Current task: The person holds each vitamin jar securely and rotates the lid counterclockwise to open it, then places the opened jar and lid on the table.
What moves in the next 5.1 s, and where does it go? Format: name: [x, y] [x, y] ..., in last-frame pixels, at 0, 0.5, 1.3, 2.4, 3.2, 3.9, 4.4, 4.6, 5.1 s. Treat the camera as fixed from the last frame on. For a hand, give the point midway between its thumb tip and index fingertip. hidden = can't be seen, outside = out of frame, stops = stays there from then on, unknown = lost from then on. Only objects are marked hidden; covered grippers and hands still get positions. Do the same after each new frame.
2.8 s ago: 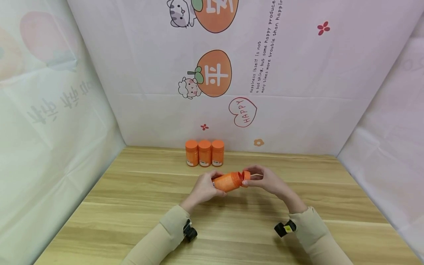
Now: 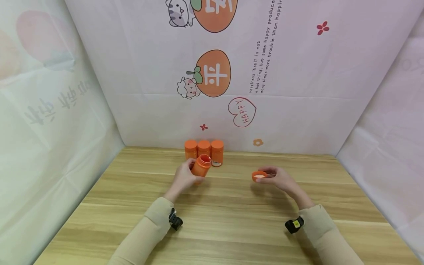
orange vitamin jar: [201, 166] [193, 166] [183, 163] [174, 158] [172, 155] stops
orange jar lid: [259, 176] [263, 175] [267, 174] [273, 169] [275, 167] stops
left hand: [206, 171] [199, 170] [188, 166] [180, 161] [178, 157] stops
right hand: [262, 174] [266, 174] [270, 173] [276, 168] [278, 166] [279, 165] stops

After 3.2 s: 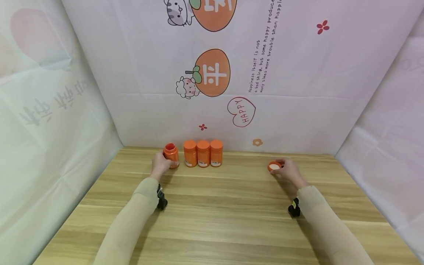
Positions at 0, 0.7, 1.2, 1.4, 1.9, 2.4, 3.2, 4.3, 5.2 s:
left hand: [177, 157] [174, 157] [175, 157] [175, 156] [174, 156] [167, 158] [168, 162] [185, 167] [194, 164]
right hand: [277, 166] [279, 165] [280, 164] [280, 164] [281, 164] [285, 165] [289, 171] [272, 175] [261, 174]

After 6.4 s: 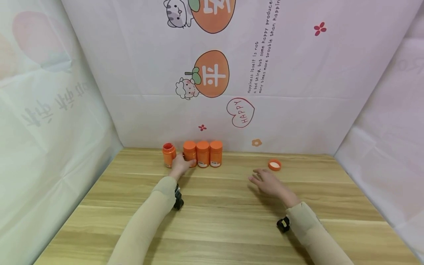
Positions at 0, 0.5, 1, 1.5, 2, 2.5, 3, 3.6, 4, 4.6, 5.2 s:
orange vitamin jar with lid: [189, 154] [190, 155] [191, 158] [195, 161] [200, 165] [207, 167] [214, 169] [219, 171] [223, 173] [228, 176] [231, 179]
left hand: [194, 157] [194, 157] [196, 161] [199, 165] [204, 169] [211, 171] [217, 175] [221, 175] [225, 177] [230, 181] [234, 184]
right hand: [256, 173] [256, 173] [255, 173] [254, 173] [253, 172] [251, 172] [249, 171] [246, 170] [244, 169] [240, 167] [241, 171]

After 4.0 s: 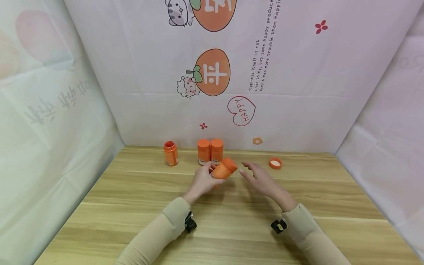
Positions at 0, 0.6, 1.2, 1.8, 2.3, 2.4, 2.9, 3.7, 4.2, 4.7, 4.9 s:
orange vitamin jar with lid: [224, 171] [228, 174] [232, 177] [233, 178] stops
left hand: [225, 175] [230, 179] [234, 182] stops

